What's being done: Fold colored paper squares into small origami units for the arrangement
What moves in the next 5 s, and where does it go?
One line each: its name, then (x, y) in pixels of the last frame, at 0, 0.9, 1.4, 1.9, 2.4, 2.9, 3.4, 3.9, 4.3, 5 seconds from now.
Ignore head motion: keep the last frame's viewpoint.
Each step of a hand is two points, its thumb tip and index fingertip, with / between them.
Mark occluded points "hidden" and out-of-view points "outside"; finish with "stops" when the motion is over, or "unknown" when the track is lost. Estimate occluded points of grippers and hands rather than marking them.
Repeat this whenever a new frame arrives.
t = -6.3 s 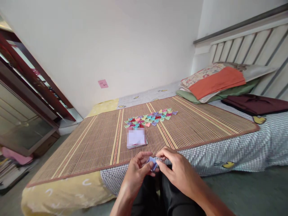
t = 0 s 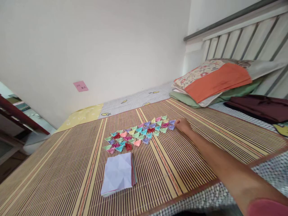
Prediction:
creased lavender paper square: (117, 173) (117, 173) (117, 173) (117, 173) (118, 172) (116, 173) outside hidden hidden outside
right hand: (173, 122)/(175, 120) (173, 122)/(175, 119) (169, 125)/(170, 123) (122, 190)/(119, 183) (118, 187)/(118, 177) (115, 178)/(116, 169) outside outside outside unknown

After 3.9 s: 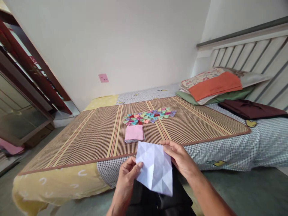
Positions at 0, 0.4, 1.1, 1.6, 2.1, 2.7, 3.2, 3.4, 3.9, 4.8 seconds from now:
creased lavender paper square: (154, 167) (156, 163) (151, 157) (149, 160) (149, 163) (148, 168) (149, 169) (149, 169) (154, 167) (153, 167)
left hand: (142, 163)/(138, 169) (145, 164)/(140, 168) (140, 163)/(139, 156) (142, 171)/(140, 176) (145, 167)/(141, 161) (151, 166)/(145, 155) (151, 165)/(146, 157) (153, 167)/(146, 157) (141, 161)/(142, 160) (148, 162)/(150, 164)
right hand: (162, 146)/(160, 144) (166, 148)/(166, 137) (161, 160)/(161, 165) (161, 160)/(164, 166) (161, 161)/(165, 164) (158, 163)/(162, 166) (158, 163)/(163, 168) (158, 162)/(164, 167) (163, 162)/(169, 168) (164, 160)/(164, 152)

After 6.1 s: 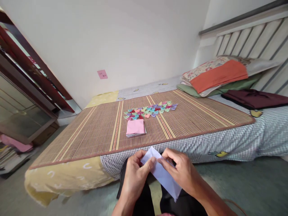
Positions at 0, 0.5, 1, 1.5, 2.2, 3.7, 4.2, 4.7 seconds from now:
creased lavender paper square: (161, 172) (162, 173) (162, 168) (160, 171) (162, 171) (148, 160) (147, 156) (144, 157)
left hand: (157, 156)/(153, 162) (156, 155)/(154, 165) (164, 165)/(162, 159) (151, 153)/(154, 162) (157, 158)/(158, 173) (149, 153)/(149, 167) (147, 152)/(146, 150) (148, 152)/(145, 154)
right hand: (160, 157)/(167, 166) (159, 159)/(167, 168) (161, 154)/(168, 165) (160, 156)/(169, 167) (160, 155)/(170, 166) (160, 161)/(163, 164) (158, 153)/(162, 157) (171, 153)/(161, 146)

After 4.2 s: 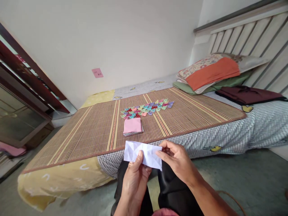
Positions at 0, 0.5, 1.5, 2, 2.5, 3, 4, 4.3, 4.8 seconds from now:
creased lavender paper square: (144, 155) (141, 156) (144, 155) (145, 156) (145, 158) stops
left hand: (144, 150)/(143, 148) (144, 150)/(141, 153) (148, 155)/(147, 168) (148, 156)/(149, 171) (147, 158)/(151, 172) (149, 159)/(149, 166) (149, 161)/(152, 172) (147, 159)/(149, 168) (148, 159)/(150, 167)
right hand: (155, 151)/(159, 155) (167, 150)/(157, 144) (156, 154)/(163, 164) (156, 154)/(162, 164) (154, 156)/(159, 165) (154, 156)/(161, 164) (154, 152)/(159, 160) (151, 157)/(155, 151) (150, 156)/(160, 163)

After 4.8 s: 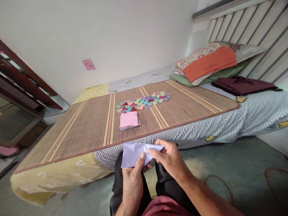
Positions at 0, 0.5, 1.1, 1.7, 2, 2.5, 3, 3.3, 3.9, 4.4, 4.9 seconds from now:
creased lavender paper square: (141, 154) (140, 152) (138, 152) (136, 155) (146, 153) (149, 158) (152, 172) (152, 170) (152, 164) (152, 167) (153, 165)
left hand: (145, 152)/(147, 161) (144, 150)/(146, 158) (141, 148)/(144, 152) (140, 153)/(137, 152) (128, 150)/(126, 144) (143, 148)/(142, 155) (146, 150)/(144, 157) (144, 149)/(143, 155) (145, 147)/(149, 153) (148, 149)/(150, 159) (149, 149)/(153, 154)
right hand: (147, 149)/(157, 156) (153, 147)/(154, 143) (154, 149)/(150, 146) (145, 147)/(150, 152) (154, 145)/(160, 152) (150, 147)/(150, 136) (154, 141)/(150, 152) (154, 141)/(158, 156) (152, 145)/(157, 151) (152, 145)/(142, 141) (152, 143)/(153, 150)

